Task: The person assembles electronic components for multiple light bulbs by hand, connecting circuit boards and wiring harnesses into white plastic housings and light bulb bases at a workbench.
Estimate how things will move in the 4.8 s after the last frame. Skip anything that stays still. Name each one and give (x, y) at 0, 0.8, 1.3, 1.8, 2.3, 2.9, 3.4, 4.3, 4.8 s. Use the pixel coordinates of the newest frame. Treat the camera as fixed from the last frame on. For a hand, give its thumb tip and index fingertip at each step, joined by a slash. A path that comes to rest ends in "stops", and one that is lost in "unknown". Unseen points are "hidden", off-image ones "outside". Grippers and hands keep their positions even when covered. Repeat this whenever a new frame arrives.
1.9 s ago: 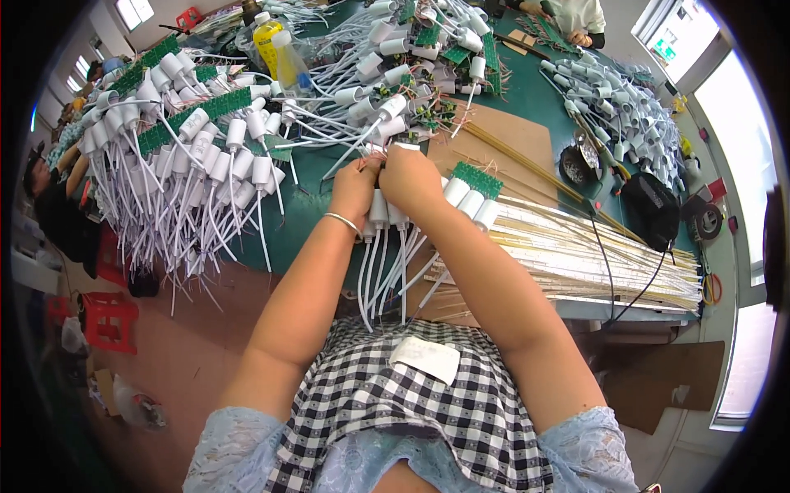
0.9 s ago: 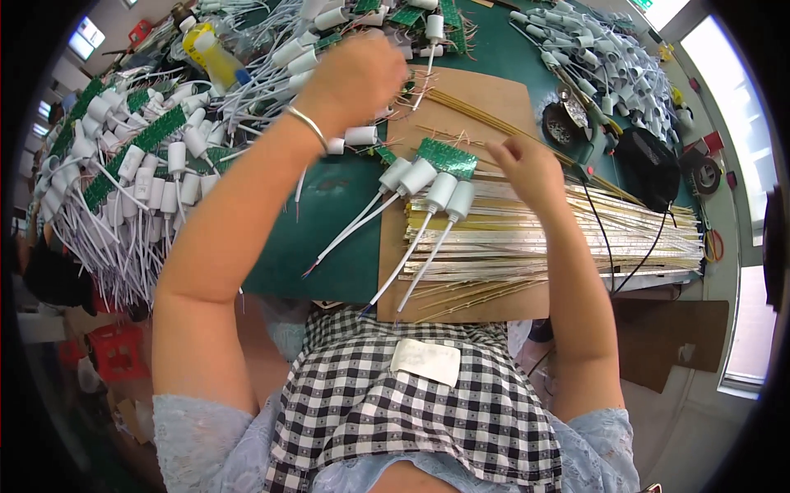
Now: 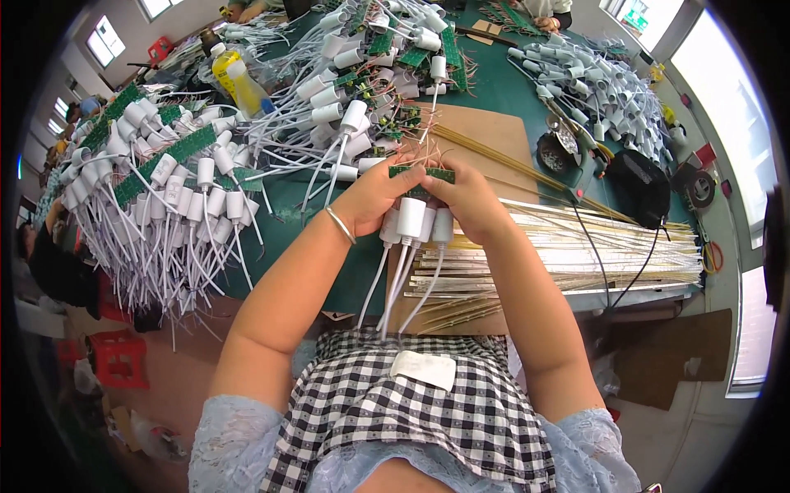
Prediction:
short green circuit board with four white caps: (417, 205) (407, 202) (400, 199) (351, 126) (347, 52) hidden hidden hidden hidden
green circuit board strip with white caps and wires: (449, 55) (449, 55) (449, 55) (449, 55) (450, 46) outside outside (308, 180) (349, 216)
left hand: (425, 170)/(435, 164) (405, 163)/(410, 172) (400, 161)/(407, 169) (371, 55)/(360, 51) (361, 93)/(361, 66) (370, 91)/(371, 64) (247, 23)/(296, 2) (298, 162)/(328, 127) (340, 208)/(342, 181)
right hand: (425, 176)/(419, 173) (405, 178)/(411, 168) (406, 180)/(412, 175) (364, 76)/(373, 74) (447, 66)/(450, 68) outside outside (359, 172)/(348, 78) (347, 193)/(350, 180)

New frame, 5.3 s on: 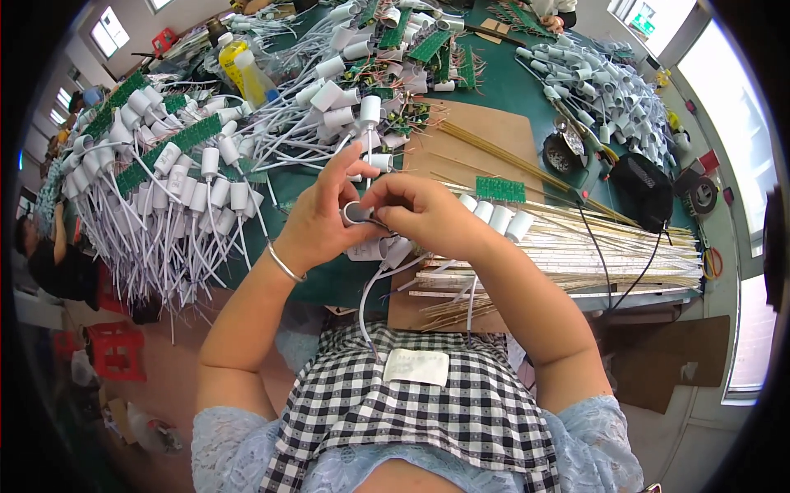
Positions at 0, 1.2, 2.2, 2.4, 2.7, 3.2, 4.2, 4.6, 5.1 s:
green circuit board strip with white caps and wires: (377, 232) (391, 253) (385, 262) (384, 252) (381, 253) (383, 249) (360, 164) (381, 149) (372, 93)
left hand: (381, 235)/(361, 149) (370, 246)/(377, 239) (366, 266)/(381, 259) (359, 257)/(374, 251) (357, 253)/(372, 249) (352, 250)/(370, 247) (342, 165)/(338, 149) (374, 135)/(370, 126) (350, 75)/(355, 66)
right hand: (377, 220)/(365, 211) (420, 242)/(382, 232) (438, 272)/(435, 263) (467, 293)/(466, 274) (428, 263)/(414, 239) (442, 271)/(425, 254) (465, 144)/(460, 133) (393, 110)/(391, 80) (420, 65)/(407, 41)

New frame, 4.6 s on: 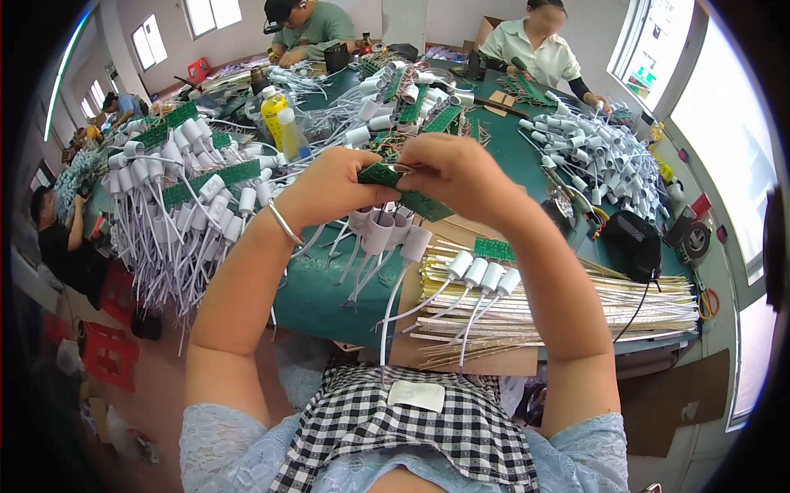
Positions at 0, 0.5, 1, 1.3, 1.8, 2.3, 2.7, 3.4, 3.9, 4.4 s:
green circuit board strip with white caps and wires: (395, 210) (391, 165) (372, 194) (380, 204) (379, 216) (350, 236) (327, 244) (327, 244) (327, 244) (317, 243)
small green circuit board with two white caps: hidden hidden hidden hidden hidden (405, 216) (392, 211) (378, 223) (406, 153) hidden
left hand: (390, 198)/(387, 191) (375, 149)/(379, 141) (360, 169)/(375, 156) (373, 184)/(386, 169) (373, 198)/(378, 185) (363, 208)/(369, 199) (360, 175)/(361, 158) (368, 185)/(374, 182) (408, 134)/(404, 119) (303, 244)/(298, 237)
right hand: (406, 180)/(406, 156) (429, 145)/(421, 122) (397, 161)/(390, 161) (405, 168)/(398, 166) (383, 194)/(387, 192) (402, 183)/(401, 181) (392, 190)/(383, 182) (372, 198)/(376, 195) (417, 132)/(414, 131) (316, 253)/(339, 228)

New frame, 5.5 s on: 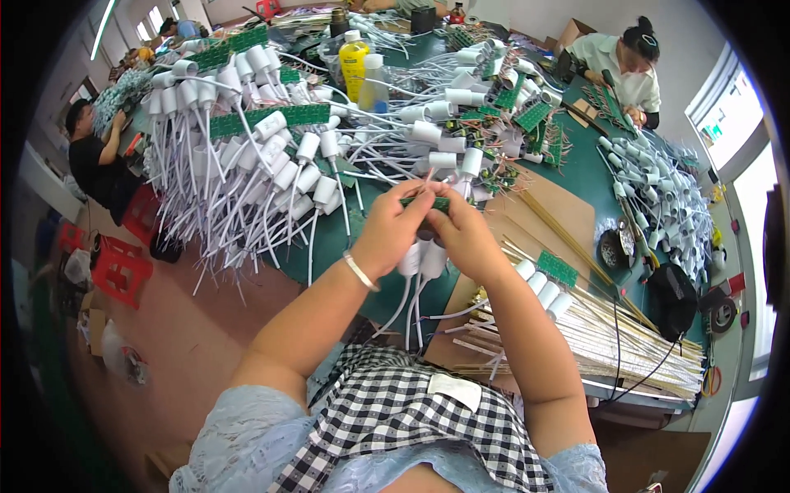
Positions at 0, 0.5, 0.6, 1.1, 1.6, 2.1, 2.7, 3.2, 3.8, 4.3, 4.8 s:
green circuit board strip with white caps and wires: (423, 228) (449, 239) (445, 239) (456, 113) (474, 88) hidden hidden hidden hidden hidden hidden
short green circuit board with four white caps: (548, 282) (548, 282) (548, 282) (548, 282) (548, 282) (552, 281) (562, 318) (530, 321) (549, 282) (567, 302) (553, 293)
left hand: (431, 195)/(441, 187) (471, 200)/(485, 193) (466, 193)/(478, 192) (493, 75)/(471, 40) (470, 108)/(463, 90) (534, 254)/(518, 245) (519, 312)/(521, 312) (508, 318)/(519, 302) (506, 288)/(522, 274) (513, 303)/(537, 291) (520, 280)/(525, 255)
right hand: (429, 214)/(426, 196) (458, 213)/(453, 200) (451, 208)/(448, 198) (475, 78)/(476, 76) (573, 173)/(565, 167) (566, 275)/(575, 280) (559, 347)/(546, 289) (517, 341)/(526, 318) (562, 386)/(568, 374) (529, 338)/(534, 310) (536, 286)/(549, 232)

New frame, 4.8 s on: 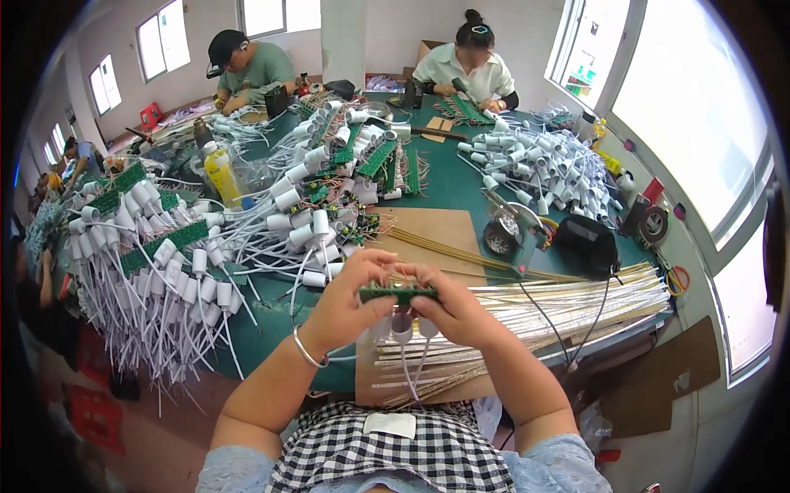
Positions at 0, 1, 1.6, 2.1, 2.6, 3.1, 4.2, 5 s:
short green circuit board with four white caps: (400, 307) (366, 296) (358, 305) (354, 304) (264, 163) (321, 129) hidden hidden
left hand: (394, 306)/(388, 284) (365, 261)/(378, 255) (364, 264)/(370, 264) (363, 264)/(372, 265) (308, 92)/(317, 62) (330, 140)/(325, 123) unknown
right hand: (413, 305)/(405, 256) (371, 276)/(369, 271) (368, 276)/(372, 274) (372, 273)/(377, 268) (303, 90)/(297, 91) (368, 176)/(378, 166) (330, 98)/(280, 121) (381, 295)/(368, 287)

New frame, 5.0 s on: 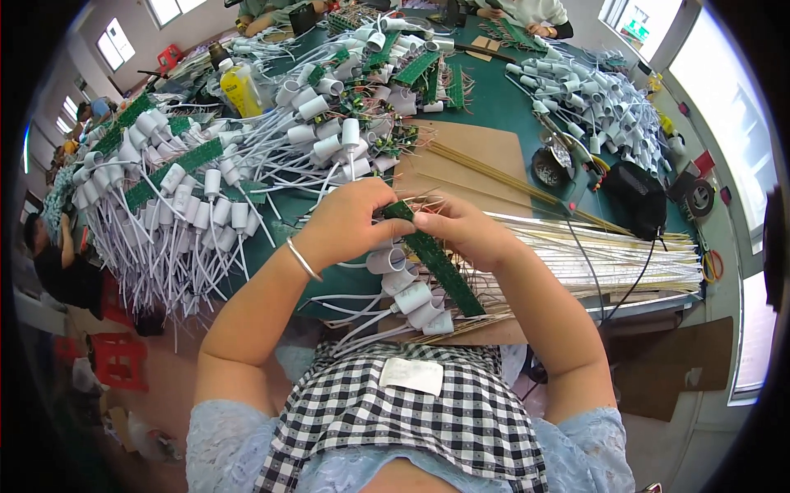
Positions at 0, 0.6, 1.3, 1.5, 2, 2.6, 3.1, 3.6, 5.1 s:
long green circuit board strip with white caps: (421, 269) (424, 277) (417, 275) (417, 274) (421, 273) (420, 274) (419, 274) (423, 273) (417, 238)
left hand: (408, 232)/(391, 216) (406, 252)/(386, 227) (396, 252)/(378, 228) (396, 248)/(379, 229) (391, 245)/(377, 230) (388, 239)/(372, 227) (384, 235)/(370, 223) (385, 236)/(371, 223) (387, 219)/(398, 208)
right hand: (414, 216)/(399, 207) (406, 231)/(405, 220) (420, 269)/(411, 234) (425, 260)/(421, 243) (518, 232)/(517, 221) (490, 258)/(485, 225) (474, 265)/(480, 261) (463, 282)/(462, 267) (459, 239)/(462, 231)

